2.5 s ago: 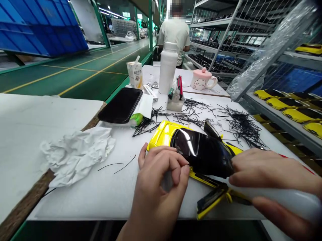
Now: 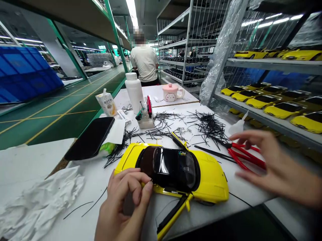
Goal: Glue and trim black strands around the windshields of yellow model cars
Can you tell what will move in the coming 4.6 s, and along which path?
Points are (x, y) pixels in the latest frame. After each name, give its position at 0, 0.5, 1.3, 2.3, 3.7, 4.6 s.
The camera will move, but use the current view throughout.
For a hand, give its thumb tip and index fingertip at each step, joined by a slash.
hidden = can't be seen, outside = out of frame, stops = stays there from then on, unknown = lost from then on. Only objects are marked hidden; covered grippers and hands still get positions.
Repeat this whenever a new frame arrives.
yellow model car with black roof: (172, 173) (172, 173) (172, 173) (172, 173) (173, 168) (173, 166)
black tweezers: (215, 153) (215, 153) (224, 150) (216, 143) (213, 182) (211, 189)
left hand: (141, 187)/(131, 208) (145, 197)/(141, 218) (162, 182)/(156, 206) (153, 186)/(150, 206) (162, 185)/(156, 182) (162, 185)/(155, 182)
right hand: (234, 165)/(235, 136) (220, 165)/(213, 154) (204, 172)/(200, 162) (199, 171)/(199, 172) (206, 194)/(199, 196) (202, 195)/(197, 201)

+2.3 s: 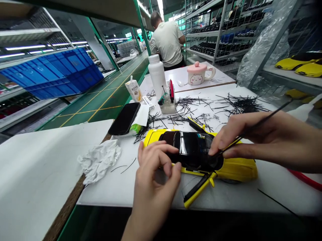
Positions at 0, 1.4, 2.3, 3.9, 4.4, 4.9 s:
yellow model car with black roof: (199, 154) (191, 150) (192, 149) (193, 151) (193, 151) (193, 153)
black tweezers: (252, 127) (240, 171) (235, 176) hidden (203, 167) (209, 154)
left hand: (171, 161)/(167, 176) (179, 162)/(173, 159) (180, 163)/(173, 158) (178, 162)/(172, 161) (178, 162)/(171, 162) (175, 162)/(171, 163)
right hand: (221, 156)/(221, 157) (227, 180)/(217, 180) (221, 180)/(214, 184) unknown

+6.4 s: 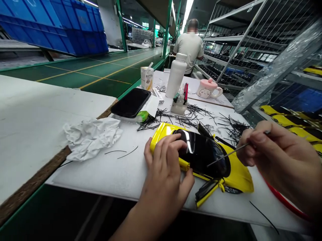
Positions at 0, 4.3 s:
yellow model car with black roof: (201, 159) (180, 153)
black tweezers: (225, 143) (247, 161)
left hand: (183, 164)/(188, 153) (177, 184)/(154, 149)
right hand: (249, 134)/(254, 145) (227, 150)/(214, 155)

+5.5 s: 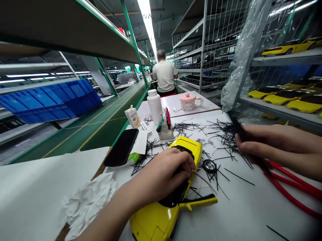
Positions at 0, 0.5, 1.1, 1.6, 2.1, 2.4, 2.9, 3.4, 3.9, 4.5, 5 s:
yellow model car with black roof: (170, 187) (172, 181) (176, 180) (177, 176) (174, 182) stops
black tweezers: (249, 144) (240, 165) stops
small model car wheel: (210, 166) (210, 166) (214, 162) (218, 170) stops
left hand: (187, 171)/(192, 176) (181, 172)/(189, 177) (185, 172)/(191, 175) (188, 172)/(196, 176) (192, 162)/(192, 156) (196, 159)/(192, 154) (202, 167)/(201, 163) (202, 169)/(202, 164) (203, 171)/(201, 164) (184, 174)/(188, 173) (184, 171)/(187, 174)
right hand: (232, 154)/(238, 164) (215, 158)/(220, 158) (222, 170)/(211, 165) (216, 140)/(214, 143) (207, 144)/(208, 146) (206, 142)/(209, 146) (201, 168)/(203, 171) (202, 172)/(205, 170) (204, 170)/(207, 173) (210, 164)/(217, 171) (206, 175)/(200, 169)

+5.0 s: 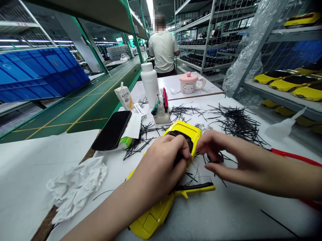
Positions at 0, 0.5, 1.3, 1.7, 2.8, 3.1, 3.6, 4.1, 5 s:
yellow model car with black roof: (166, 175) (169, 174) (168, 173) (168, 173) (165, 181) (163, 182) (163, 184) (164, 181) (162, 179)
left hand: (179, 158)/(184, 161) (181, 158)/(184, 160) (183, 158)/(185, 156) (180, 156)/(185, 155) (183, 147)/(180, 142) (184, 147)/(180, 142) (188, 149)/(180, 143) (187, 149)/(182, 145) (195, 166)/(180, 166)
right hand: (205, 164)/(199, 157) (196, 159)/(190, 163) (197, 166)/(198, 174) (195, 169)/(196, 177) (192, 178)/(186, 184) (195, 178)/(186, 181) (202, 179)/(185, 181) (197, 178)/(184, 182) (208, 163)/(197, 173)

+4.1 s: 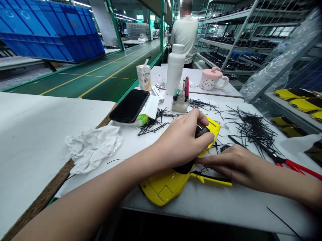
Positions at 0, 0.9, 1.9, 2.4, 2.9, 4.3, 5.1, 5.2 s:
translucent white glue bottle: (298, 145) (298, 145) (298, 145) (298, 145) (298, 145) (263, 131) (228, 145) (228, 145)
red-handled scissors: (287, 164) (287, 164) (276, 172) (271, 176) (268, 175) (309, 184) stops
left hand: (210, 135)/(207, 129) (217, 151)/(207, 146) (207, 138)/(198, 137) (209, 138)/(197, 136) (207, 139)/(197, 135) (207, 136)/(194, 131) (209, 134)/(195, 131) (208, 134)/(194, 131)
right hand: (209, 165)/(193, 167) (229, 152)/(214, 159) unknown

